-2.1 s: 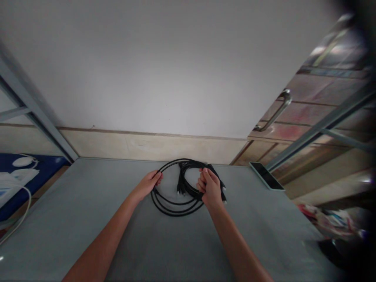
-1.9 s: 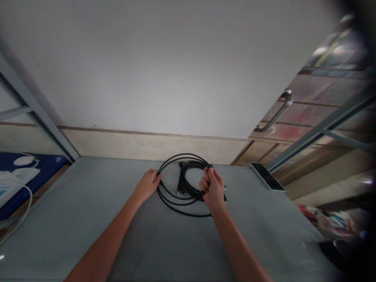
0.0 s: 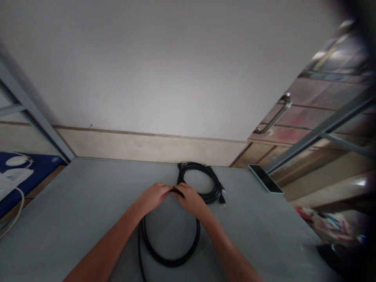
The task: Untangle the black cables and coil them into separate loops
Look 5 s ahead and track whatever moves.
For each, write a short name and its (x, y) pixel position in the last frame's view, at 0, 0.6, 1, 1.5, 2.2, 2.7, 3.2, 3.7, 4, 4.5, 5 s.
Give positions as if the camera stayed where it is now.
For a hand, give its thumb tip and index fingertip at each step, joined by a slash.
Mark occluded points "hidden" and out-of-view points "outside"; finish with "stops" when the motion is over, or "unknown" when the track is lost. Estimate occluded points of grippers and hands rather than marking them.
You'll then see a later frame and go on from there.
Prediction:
black HDMI cable: (170, 227) (176, 197) (169, 215) (177, 194) (160, 185) (144, 188) (136, 178) stops
black HDMI cable: (199, 182) (199, 182) (199, 182) (199, 182) (199, 182) (199, 182) (199, 182) (199, 182) (199, 181) (199, 174) (181, 200)
left hand: (170, 192)/(177, 191) (163, 179)/(165, 183) (164, 183)/(171, 180) (163, 180)/(164, 183) (147, 172)/(149, 165) (137, 169)/(140, 166) (126, 168)/(127, 164) (135, 168)/(134, 163) (164, 182)/(170, 178) (175, 189)/(179, 190) (158, 172)/(172, 177)
right hand: (175, 193)/(170, 191) (195, 175)/(193, 172) (176, 188)/(175, 190) (196, 171)/(199, 180) (180, 184)/(180, 170) (163, 185)/(160, 168) (153, 172)/(151, 162) (188, 164)/(186, 159) (207, 169)/(206, 168) (217, 157)/(215, 158) (205, 166)/(204, 168)

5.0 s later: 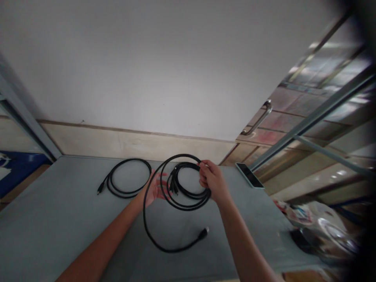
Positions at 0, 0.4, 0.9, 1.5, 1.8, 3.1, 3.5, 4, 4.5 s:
black HDMI cable: (179, 195) (165, 205) (164, 213) (161, 214) (159, 213) (166, 203) (165, 206) (163, 206) (164, 218)
left hand: (155, 170)/(167, 174) (154, 169)/(156, 168) (161, 175)/(161, 185) (162, 177)/(163, 182) (160, 178)/(161, 183) (163, 180)/(166, 178) (159, 179)/(162, 177) (156, 177)/(158, 175) (162, 182)/(164, 182)
right hand: (200, 163)/(199, 165) (180, 178)/(181, 184) (172, 181)/(167, 175) (188, 169)/(186, 168) (190, 168)/(189, 168) (205, 164)/(203, 165) (202, 165)/(198, 165) (195, 167)/(186, 170) (173, 183)/(171, 186)

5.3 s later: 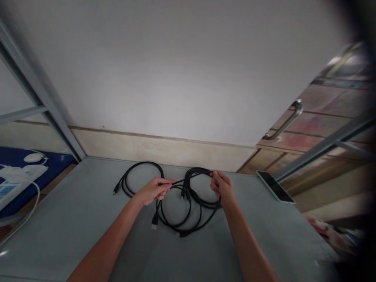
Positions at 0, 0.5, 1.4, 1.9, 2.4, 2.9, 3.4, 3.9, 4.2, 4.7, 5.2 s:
black HDMI cable: (183, 206) (180, 212) (188, 209) (187, 206) (176, 208) (187, 197) (188, 211) (185, 215) (190, 211) (186, 225) (188, 230)
left hand: (173, 186)/(177, 183) (171, 184)/(174, 180) (175, 184)/(174, 189) (173, 184)/(173, 186) (170, 177)/(169, 180) (167, 175)/(167, 180) (175, 184)/(176, 189) (177, 185)/(180, 187) (179, 190)/(183, 192) (181, 197)/(176, 201) (178, 191)/(177, 195)
right hand: (212, 172)/(210, 176) (194, 181)/(191, 178) (213, 172)/(211, 172) (207, 174)/(205, 176) (187, 194)/(190, 176) (207, 178)/(204, 173) (199, 179)/(196, 172) (201, 177)/(199, 174) (222, 170)/(221, 169) (188, 189)/(186, 185) (193, 184)/(195, 189)

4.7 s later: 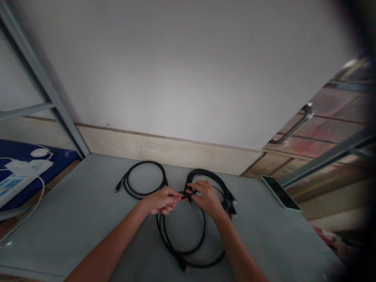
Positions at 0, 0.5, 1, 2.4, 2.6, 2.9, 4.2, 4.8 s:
black HDMI cable: (188, 228) (189, 233) (190, 234) (192, 236) (196, 237) (196, 237) (191, 234) (191, 229)
left hand: (183, 198)/(178, 203) (180, 193)/(179, 197) (180, 193)/(184, 192) (184, 194)/(185, 197) (186, 197)/(189, 199) (184, 196)/(187, 197) (180, 190)/(184, 190) (183, 194)/(185, 194)
right hand: (191, 190)/(188, 187) (196, 186)/(198, 191) (215, 176)/(214, 177) (184, 208)/(180, 190) (189, 200)/(182, 195) (184, 213)/(180, 193) (184, 196)/(184, 190) (214, 176)/(214, 178)

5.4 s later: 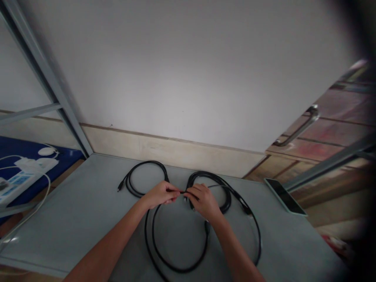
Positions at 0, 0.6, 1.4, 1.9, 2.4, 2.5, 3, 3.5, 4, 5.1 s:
black HDMI cable: (194, 235) (206, 231) (221, 231) (222, 228) (222, 229) (222, 228) (196, 197) (203, 223) (192, 184) (180, 206)
left hand: (182, 194)/(182, 196) (179, 193)/(183, 192) (182, 195)/(185, 193) (169, 209)/(173, 212) (159, 197)/(156, 207) (157, 185)/(153, 192) (128, 154)/(126, 169) (167, 171)/(171, 178) (149, 165)/(150, 169) (176, 180)/(175, 183)
right hand: (187, 192)/(187, 194) (212, 178)/(212, 176) (218, 175)/(217, 177) (228, 175)/(230, 180) (249, 175)/(246, 184) (248, 176)/(247, 183) (235, 175)/(230, 183) (201, 188)/(196, 197) (219, 176)/(219, 179) (197, 186)/(189, 184)

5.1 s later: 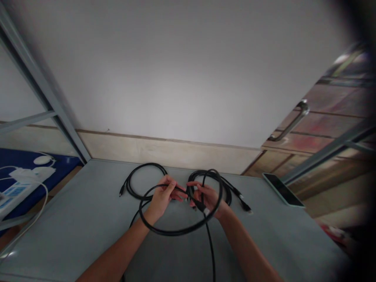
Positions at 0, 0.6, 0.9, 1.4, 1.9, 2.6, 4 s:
black HDMI cable: (182, 208) (179, 177) (179, 178) (187, 193) (181, 235) (188, 213) (189, 198)
left hand: (175, 181)/(175, 185) (171, 178)/(184, 180) (182, 188)/(191, 195) (166, 178)/(175, 180) (182, 197)/(184, 191) (167, 175)/(167, 174) (161, 168)/(159, 175)
right hand: (197, 186)/(189, 185) (204, 177)/(196, 176) (203, 180)/(198, 178) (209, 176)/(202, 180) (186, 200)/(188, 202) (209, 182)/(204, 179) (211, 181)/(205, 172)

